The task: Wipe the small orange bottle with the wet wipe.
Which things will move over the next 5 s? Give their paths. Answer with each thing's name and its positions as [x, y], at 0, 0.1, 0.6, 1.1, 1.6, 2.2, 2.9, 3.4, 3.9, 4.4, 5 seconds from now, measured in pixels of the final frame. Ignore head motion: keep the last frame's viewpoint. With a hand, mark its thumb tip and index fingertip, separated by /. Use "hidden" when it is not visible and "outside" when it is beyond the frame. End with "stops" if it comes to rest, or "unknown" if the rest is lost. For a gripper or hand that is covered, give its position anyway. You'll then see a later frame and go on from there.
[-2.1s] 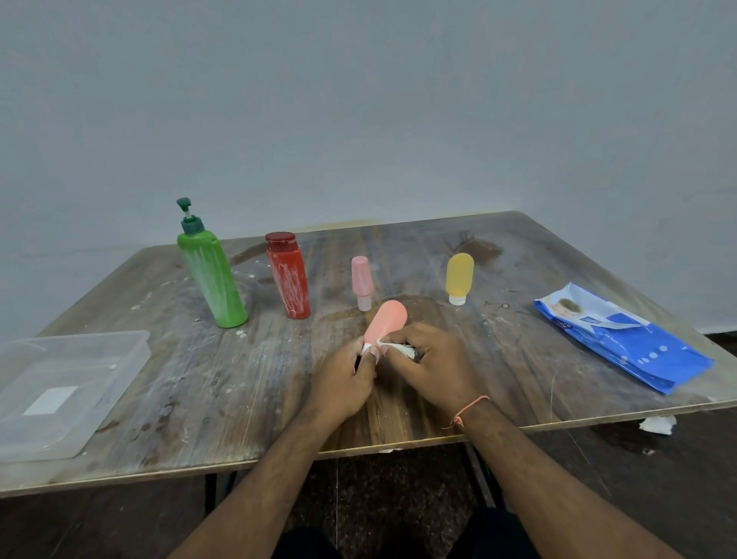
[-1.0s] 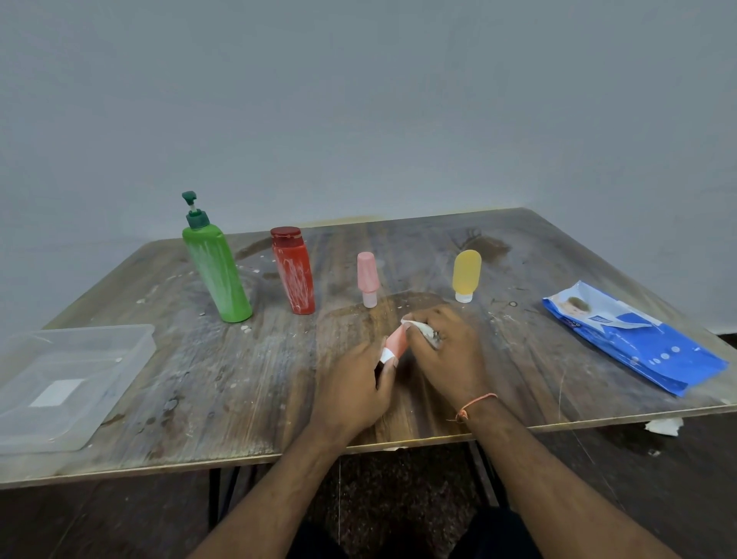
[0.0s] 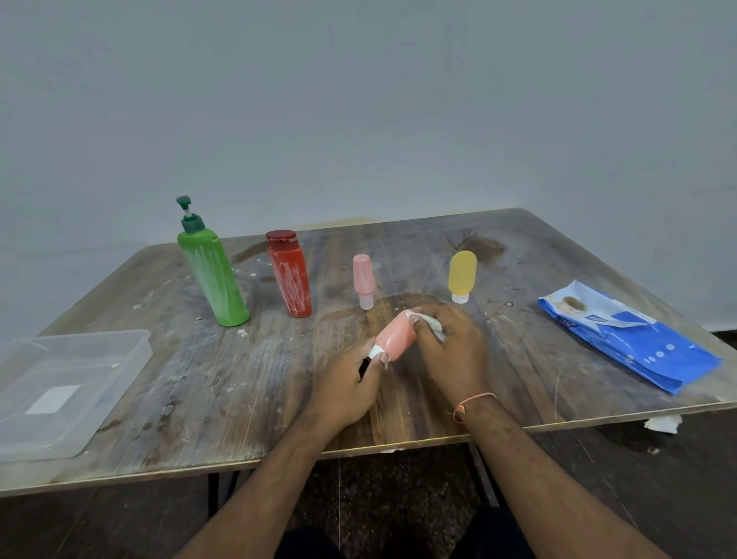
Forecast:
small orange bottle: [395, 337] [397, 335] [389, 325] [389, 322] [374, 322] [371, 317] [373, 320] [375, 321] [377, 322] [382, 326] [384, 327]
white wet wipe: [427, 322] [431, 320] [417, 330] [394, 351] [400, 343] [404, 342] [405, 343] [404, 345] [403, 349] [405, 352] [402, 356]
left hand: [383, 356]/[388, 345] [382, 355]/[386, 340] [378, 345]/[379, 332] [369, 339]/[386, 338] [377, 348]/[369, 327] [379, 345]/[370, 321] [380, 350]/[381, 332] [378, 350]/[384, 333] [379, 353]/[382, 335] [384, 358]/[386, 335] [386, 362]/[388, 338]
right hand: [419, 319]/[414, 311] [423, 316]/[421, 308] [412, 323]/[414, 324] [390, 345]/[390, 342] [393, 344]/[391, 331] [395, 342]/[393, 332] [396, 341]/[391, 330] [391, 342]/[389, 336] [388, 348]/[387, 340] [388, 350]/[393, 345] [389, 355]/[386, 347]

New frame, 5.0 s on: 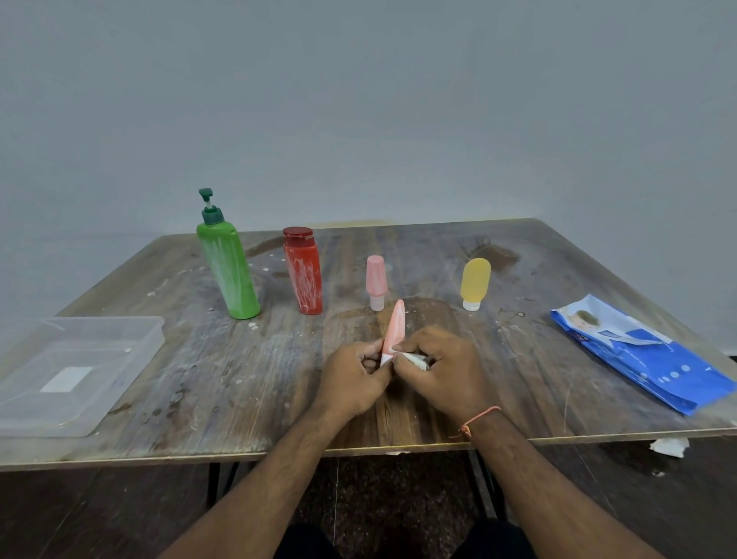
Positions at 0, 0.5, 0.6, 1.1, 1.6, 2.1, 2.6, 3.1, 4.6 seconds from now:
white wet wipe: [412, 360] [420, 348] [415, 351] [421, 350] [420, 345] [422, 346] stops
left hand: [395, 364]/[399, 341] [399, 364]/[398, 337] [398, 364]/[398, 339] [398, 360]/[396, 337] [395, 354]/[401, 347] [389, 353]/[399, 355] [394, 354]/[400, 356] [393, 354]/[393, 370] [397, 361]/[400, 364]
right hand: [400, 358]/[397, 350] [407, 346]/[407, 341] [404, 349]/[401, 340] [407, 347]/[407, 343] [408, 343]/[406, 335] [409, 344]/[409, 340] [415, 338]/[415, 332] [411, 343]/[410, 340] [416, 341]/[413, 337]

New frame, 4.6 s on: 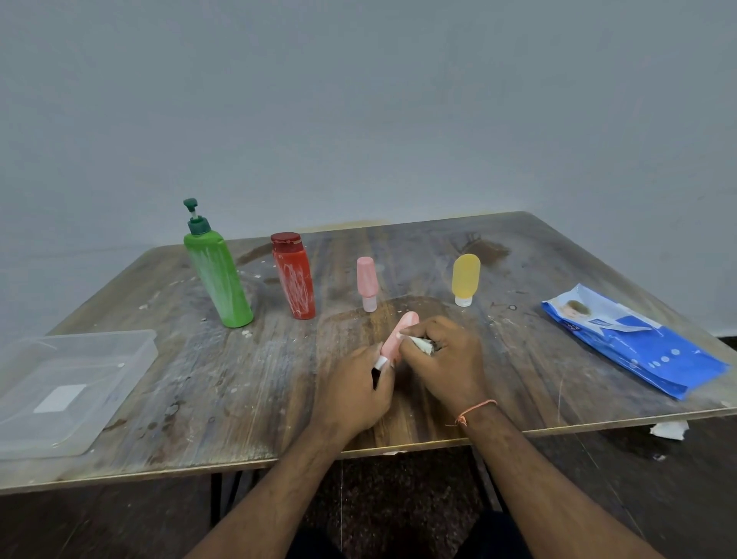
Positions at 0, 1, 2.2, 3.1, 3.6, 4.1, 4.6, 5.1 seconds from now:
small orange bottle: [396, 338] [384, 326] [395, 336] [401, 344] [400, 347] [391, 350] [394, 349] [399, 346]
white wet wipe: [419, 343] [412, 341] [430, 339] [434, 333] [432, 332] [416, 348] [421, 340] [430, 331]
left hand: [390, 361]/[393, 364] [378, 343]/[378, 355] [387, 356]/[382, 346] [393, 364]/[391, 348] [394, 364]/[389, 356] [393, 361]/[391, 360] [392, 362]/[388, 361] [393, 363]/[390, 352]
right hand: [408, 340]/[405, 336] [404, 339]/[403, 329] [419, 331]/[417, 330] [425, 328]/[421, 324] [422, 328]/[418, 322] [402, 345]/[395, 340] [409, 336]/[401, 330] [419, 326]/[412, 321]

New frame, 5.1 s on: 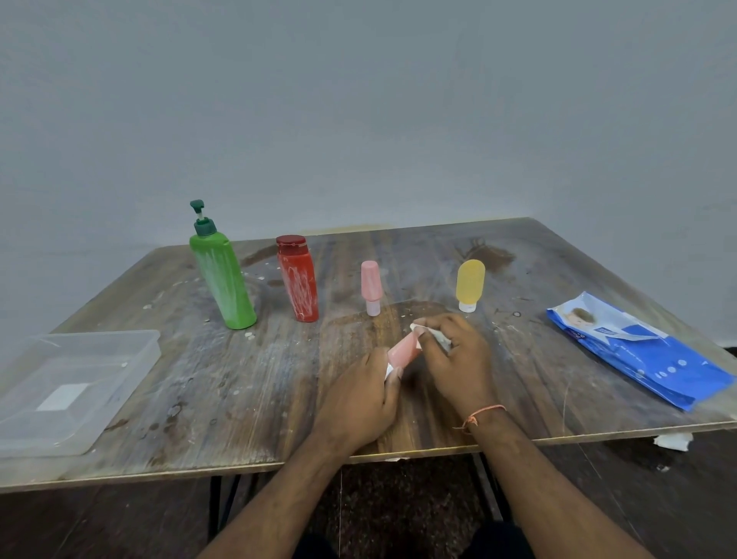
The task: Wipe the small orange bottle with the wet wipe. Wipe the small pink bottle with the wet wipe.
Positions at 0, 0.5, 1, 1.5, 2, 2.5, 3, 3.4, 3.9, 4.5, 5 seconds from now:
small orange bottle: [403, 352] [403, 342] [394, 333] [379, 330] [370, 326] [416, 304] [428, 288] stops
small pink bottle: [371, 286] [371, 286] [371, 286] [371, 286] [371, 286] [371, 286] [371, 286] [371, 286] [371, 286] [371, 286] [379, 332]
white wet wipe: [434, 337] [433, 327] [413, 347] [402, 364] [399, 383] [466, 379] [467, 375] [467, 375] [469, 376] [468, 375] [465, 371]
left hand: [396, 369]/[393, 357] [392, 363]/[392, 350] [389, 351]/[398, 354] [384, 354]/[385, 342] [379, 349]/[378, 339] [420, 326]/[413, 312] [429, 305]/[420, 296] [434, 304]/[426, 296] [423, 304]/[413, 302] [378, 311]/[350, 280] [388, 353]/[384, 344]
right hand: [423, 331]/[416, 326] [436, 321]/[433, 313] [417, 339]/[413, 330] [400, 356]/[399, 348] [395, 373]/[392, 367] [461, 368]/[460, 366] [465, 363]/[462, 360] stops

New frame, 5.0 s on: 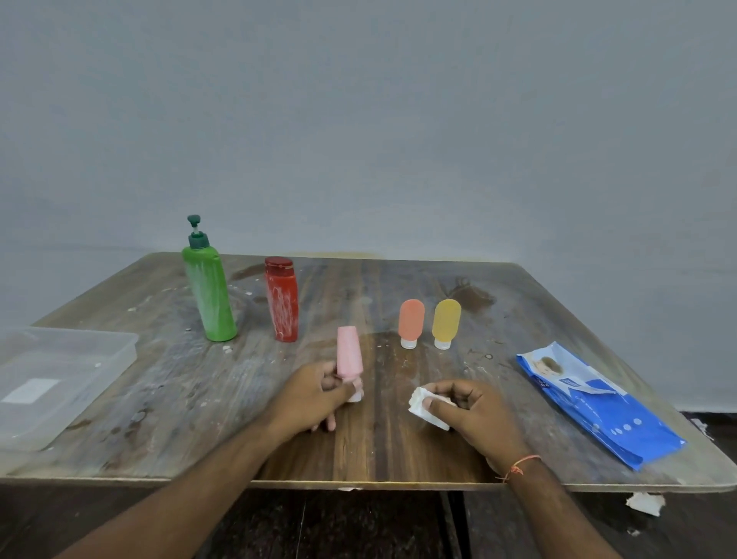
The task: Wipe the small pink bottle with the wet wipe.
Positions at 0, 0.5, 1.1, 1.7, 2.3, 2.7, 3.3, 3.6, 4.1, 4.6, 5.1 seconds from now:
white wet wipe: [427, 408] [372, 381] [370, 384] [366, 386] [374, 385] [371, 386] [374, 391] [367, 397] [371, 388] [373, 390] [373, 382]
left hand: [355, 382]/[354, 373] [353, 397]/[351, 367] [346, 396]/[351, 370] [345, 395]/[350, 367] [349, 399]/[351, 369] [351, 397]/[351, 367] [352, 399]/[350, 369] [351, 400]/[348, 370] [353, 393]/[349, 371] [348, 394]/[352, 372] [339, 385]/[345, 400]
right hand: [428, 402]/[424, 394] [364, 381]/[363, 380] [365, 382]/[362, 374] [357, 385]/[356, 378] [363, 382]/[364, 379] [358, 384]/[359, 378] [359, 387]/[362, 385] [354, 396]/[351, 388] [358, 386]/[355, 376] [361, 387]/[364, 382] [365, 378]/[366, 370]

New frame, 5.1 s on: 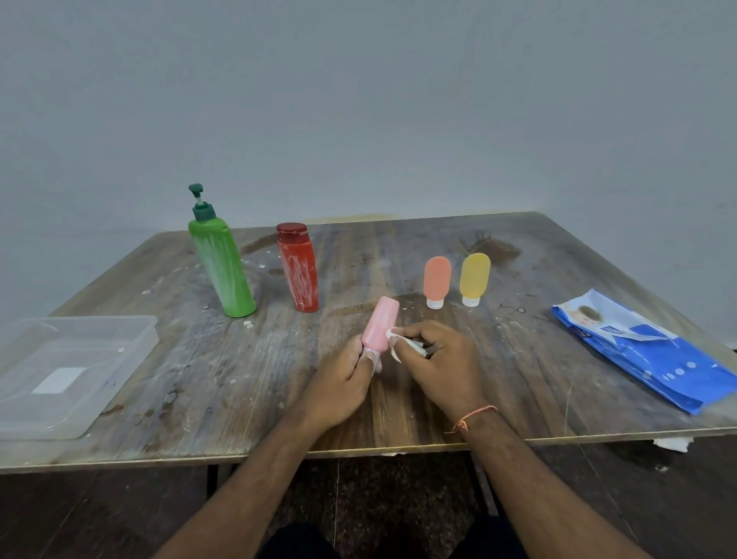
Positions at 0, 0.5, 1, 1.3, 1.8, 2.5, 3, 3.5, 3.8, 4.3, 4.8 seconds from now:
small pink bottle: [379, 328] [379, 328] [385, 330] [387, 333] [392, 335] [390, 339] [394, 337] [393, 337] [393, 336] [383, 327] [388, 333]
left hand: [372, 350]/[379, 365] [369, 348]/[377, 364] [374, 350]/[379, 362] [377, 352]/[380, 358] [383, 357]/[379, 357] [381, 355]/[384, 352] [385, 350]/[387, 354] [385, 349]/[395, 339] [381, 356]/[383, 358] [370, 348]/[380, 359] [375, 351]/[378, 367]

